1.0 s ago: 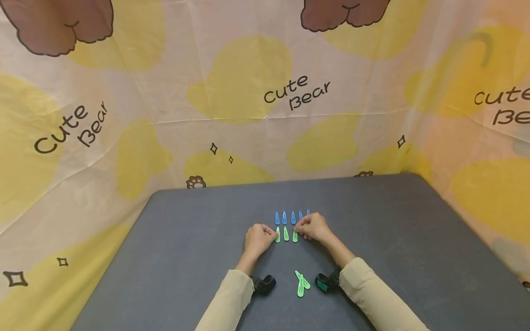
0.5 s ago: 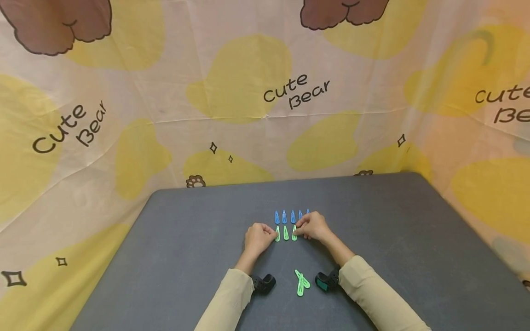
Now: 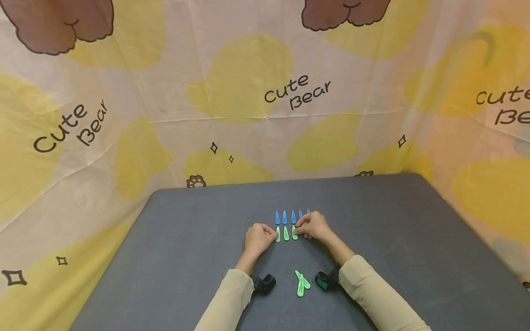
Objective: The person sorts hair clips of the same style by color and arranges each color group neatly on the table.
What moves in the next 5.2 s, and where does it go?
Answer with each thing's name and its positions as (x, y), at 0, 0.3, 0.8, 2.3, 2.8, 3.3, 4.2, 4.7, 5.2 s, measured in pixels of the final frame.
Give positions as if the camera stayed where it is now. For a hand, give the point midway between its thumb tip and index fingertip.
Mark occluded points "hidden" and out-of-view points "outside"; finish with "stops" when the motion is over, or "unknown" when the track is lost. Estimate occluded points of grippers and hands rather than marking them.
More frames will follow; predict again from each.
green hair clip: (301, 286) (301, 286) (301, 286) (301, 285) (301, 284) (303, 280) (305, 278) (305, 266) (304, 255)
right hand: (293, 231) (294, 233) (299, 244) (300, 286) (302, 287) (303, 285) (306, 283) (305, 272) (304, 259)

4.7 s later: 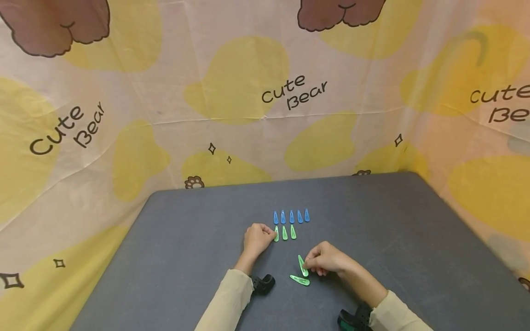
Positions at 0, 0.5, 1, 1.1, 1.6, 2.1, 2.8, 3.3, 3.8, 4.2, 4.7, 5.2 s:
green hair clip: (303, 266) (302, 254) (302, 246) (301, 244) (302, 238) (301, 234) stops
right hand: (303, 271) (303, 259) (302, 249) (301, 248) (302, 243) (302, 237) (303, 236) (305, 235) (305, 234) (305, 237) (305, 242) (305, 245)

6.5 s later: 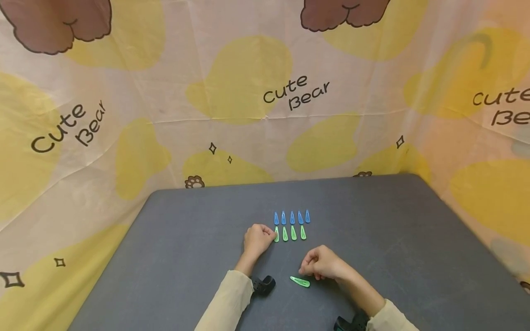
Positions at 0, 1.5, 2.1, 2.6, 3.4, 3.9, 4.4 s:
green hair clip: (301, 281) (300, 282) (300, 282) (299, 276) (302, 262) (305, 254) (307, 246)
right hand: (298, 273) (300, 286) (300, 285) (298, 279) (301, 265) (303, 256) (305, 248)

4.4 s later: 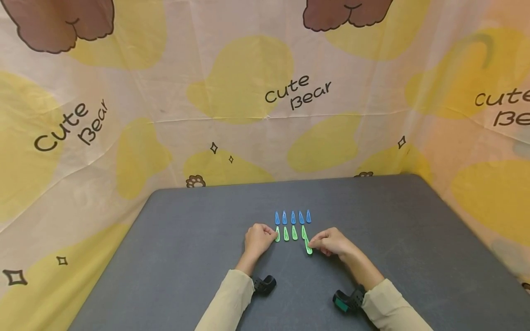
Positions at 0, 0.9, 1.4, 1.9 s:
green hair clip: (308, 246) (311, 233) stops
right hand: (306, 248) (310, 236) stops

